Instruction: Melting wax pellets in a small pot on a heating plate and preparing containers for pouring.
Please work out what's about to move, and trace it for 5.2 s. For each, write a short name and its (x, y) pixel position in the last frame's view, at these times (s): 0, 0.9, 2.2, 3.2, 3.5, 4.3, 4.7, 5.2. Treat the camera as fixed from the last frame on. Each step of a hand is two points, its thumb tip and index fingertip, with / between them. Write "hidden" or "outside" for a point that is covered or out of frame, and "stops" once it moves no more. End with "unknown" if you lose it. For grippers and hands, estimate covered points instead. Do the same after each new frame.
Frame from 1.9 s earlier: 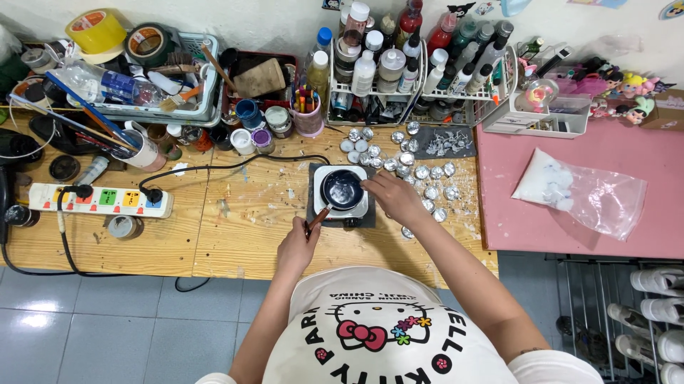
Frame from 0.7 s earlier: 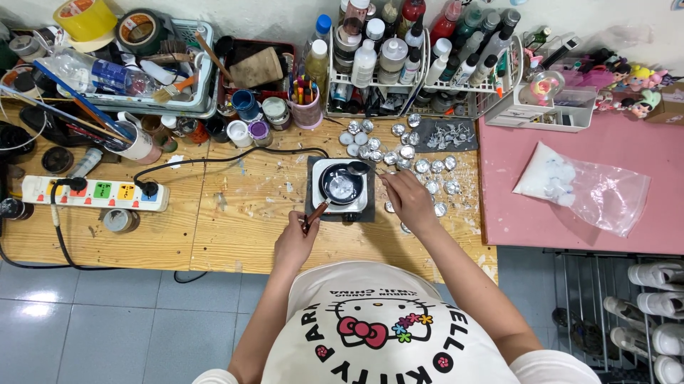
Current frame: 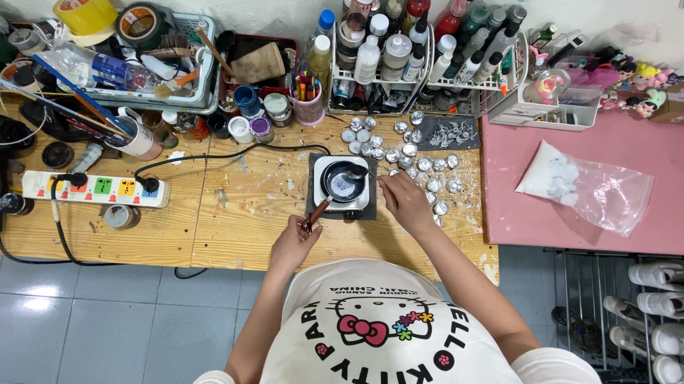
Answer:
left hand: (321, 229)/(304, 226) (345, 233)/(349, 235) (349, 216)/(357, 221) (349, 215)/(357, 219) (349, 213)/(359, 219) (347, 212)/(359, 217) stops

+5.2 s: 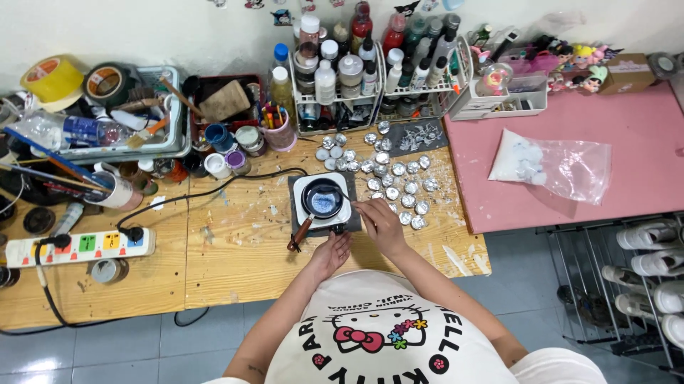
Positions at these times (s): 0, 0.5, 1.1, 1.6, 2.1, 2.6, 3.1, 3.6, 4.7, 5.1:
metal spoon: (346, 198) (346, 200) (347, 196) (350, 194) (350, 197) (352, 191) (393, 177) (425, 176) (490, 180) (543, 200)
clear zip bag of white wax pellets: (548, 165) (548, 165) (548, 165) (548, 165) (548, 165) (548, 165) (548, 165) (548, 165) (579, 107) (562, 76)
left hand: (333, 231)/(348, 232) (332, 231)/(347, 231) (333, 234)/(348, 232) (336, 231)/(344, 229) (344, 240)/(347, 235) (365, 254)/(369, 253) (422, 264)/(418, 262) (554, 208)/(569, 180) (561, 103)/(556, 104) (533, 87)/(535, 83)
right hand: (358, 211)/(355, 203) (358, 212)/(355, 204) (360, 211)/(357, 202) (364, 209)/(362, 202) (362, 212)/(357, 200) (386, 194)/(374, 192) (430, 182)/(416, 180) (460, 180)/(446, 178) (515, 180)/(502, 181) (589, 190)/(572, 193)

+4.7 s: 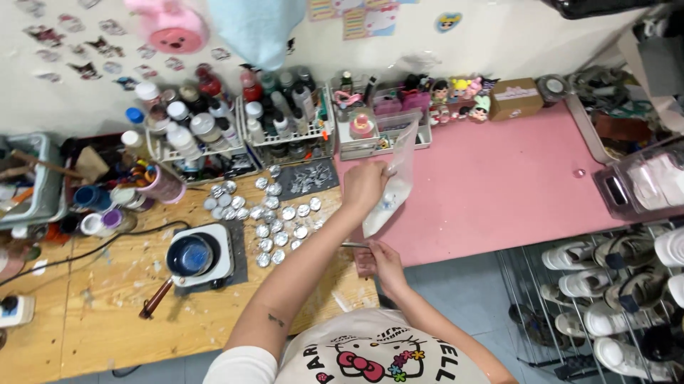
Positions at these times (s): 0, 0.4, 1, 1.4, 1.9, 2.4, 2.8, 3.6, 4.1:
metal spoon: (348, 244) (394, 265) (327, 242) (251, 277) (264, 284) (282, 285) (274, 289) (221, 304) (120, 284)
clear zip bag of white wax pellets: (393, 181) (342, 165) (241, 285) (237, 293) (248, 304) (286, 298) (280, 305) (257, 304) (178, 288)
left hand: (386, 174)/(384, 174) (330, 172)/(335, 166) (239, 291)/(236, 289) (239, 318)/(233, 316) (258, 328)/(247, 321) (254, 303)/(247, 296) (255, 305)/(259, 303) (205, 324)/(238, 299) (121, 307)/(153, 286)
right hand: (372, 243)/(362, 244) (433, 255)/(421, 257) (378, 234)/(363, 237) (260, 266)/(265, 264) (269, 290)/(273, 285) (299, 282)/(300, 280) (294, 284)/(296, 281) (249, 311)/(242, 308) (146, 285)/(140, 286)

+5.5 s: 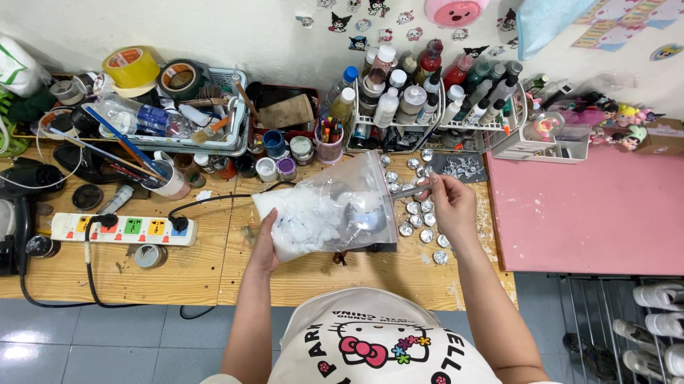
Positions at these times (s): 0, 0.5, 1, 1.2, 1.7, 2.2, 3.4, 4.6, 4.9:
metal spoon: (393, 195) (423, 196) (394, 210) (388, 214) (392, 215) (393, 213) (364, 198) (384, 198) (398, 199)
clear zip bag of white wax pellets: (326, 211) (312, 210) (308, 202) (308, 202) (305, 203) (299, 202) (334, 215) (324, 213) (320, 211)
left hand: (273, 212)/(288, 207) (262, 210)/(274, 206) (253, 207)/(268, 200) (254, 207)/(269, 201) (253, 207)/(268, 200) (247, 210)/(264, 201) (287, 214)/(301, 210) (268, 214)/(288, 208) (263, 213)/(283, 206)
right hand: (432, 177)/(421, 183) (463, 180)/(452, 185) (410, 211)/(407, 211) (398, 223)/(398, 219) (404, 224)/(403, 223) (408, 225)/(406, 222) (385, 192)/(379, 189) (421, 181)/(410, 188) (441, 181)/(429, 188)

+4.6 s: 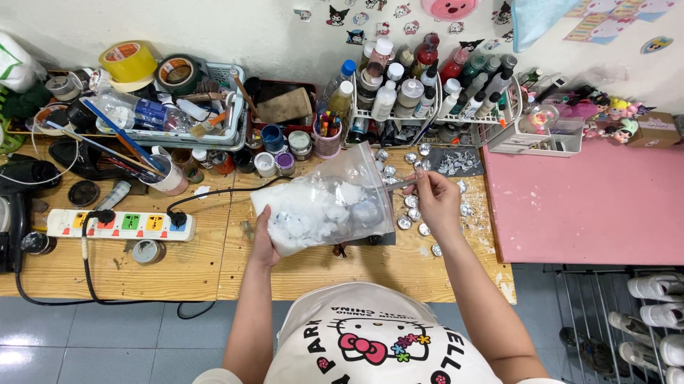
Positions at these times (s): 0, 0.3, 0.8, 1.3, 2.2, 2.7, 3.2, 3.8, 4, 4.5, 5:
metal spoon: (382, 189) (396, 190) (421, 190) (383, 217) (384, 226) (389, 221) stops
clear zip bag of white wax pellets: (323, 206) (318, 204) (297, 200) (286, 198) (311, 196) (383, 198) (518, 231) (514, 261) (494, 267) (477, 274) (483, 284)
left hand: (267, 207)/(286, 202) (262, 207)/(281, 200) (247, 208)/(263, 201) (228, 210)/(249, 197) (249, 211)/(272, 196) (309, 213)/(330, 195) (443, 256)/(446, 243) (495, 235)/(493, 236) (476, 249)/(476, 257) (454, 265)/(434, 253) (467, 307)/(469, 276)
right hand: (418, 171)/(407, 179) (438, 171)/(426, 178) (456, 180)/(446, 187) (390, 220)/(389, 216) (395, 241)/(394, 228) (450, 255)/(464, 208) (616, 242)/(605, 225) (569, 247)/(550, 247) (532, 251)/(516, 256) (511, 276)/(519, 266) (503, 303)/(506, 281)

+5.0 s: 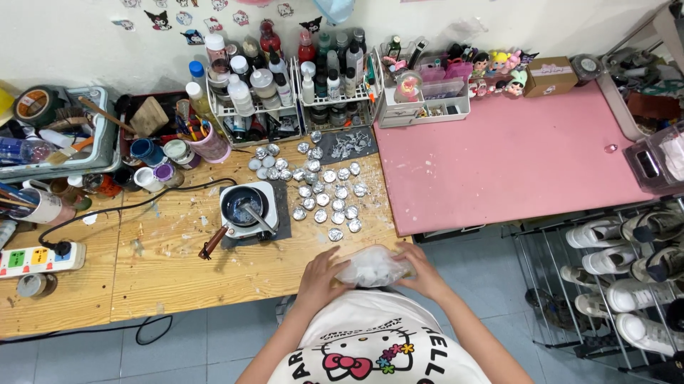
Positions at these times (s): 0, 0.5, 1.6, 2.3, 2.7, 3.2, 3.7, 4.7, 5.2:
metal spoon: (260, 219) (260, 219) (260, 219) (260, 219) (260, 219) (262, 218) (262, 213) (239, 212) (243, 216)
clear zip bag of white wax pellets: (373, 266) (374, 260) (408, 147) (418, 149) (412, 156) stops
left hand: (350, 292)/(349, 261) (347, 249)/(348, 250) (345, 225)/(353, 223) (329, 253)/(334, 250) (279, 267)/(284, 267) (231, 253)/(221, 242) (231, 241)/(226, 241) stops
right hand: (396, 282)/(395, 259) (400, 257)/(401, 237) (424, 143)/(433, 154) (431, 152)/(442, 168) (326, 221)/(329, 208) (273, 234)/(269, 220) (253, 214)/(256, 203) (243, 217)/(241, 212) (248, 224)/(246, 218)

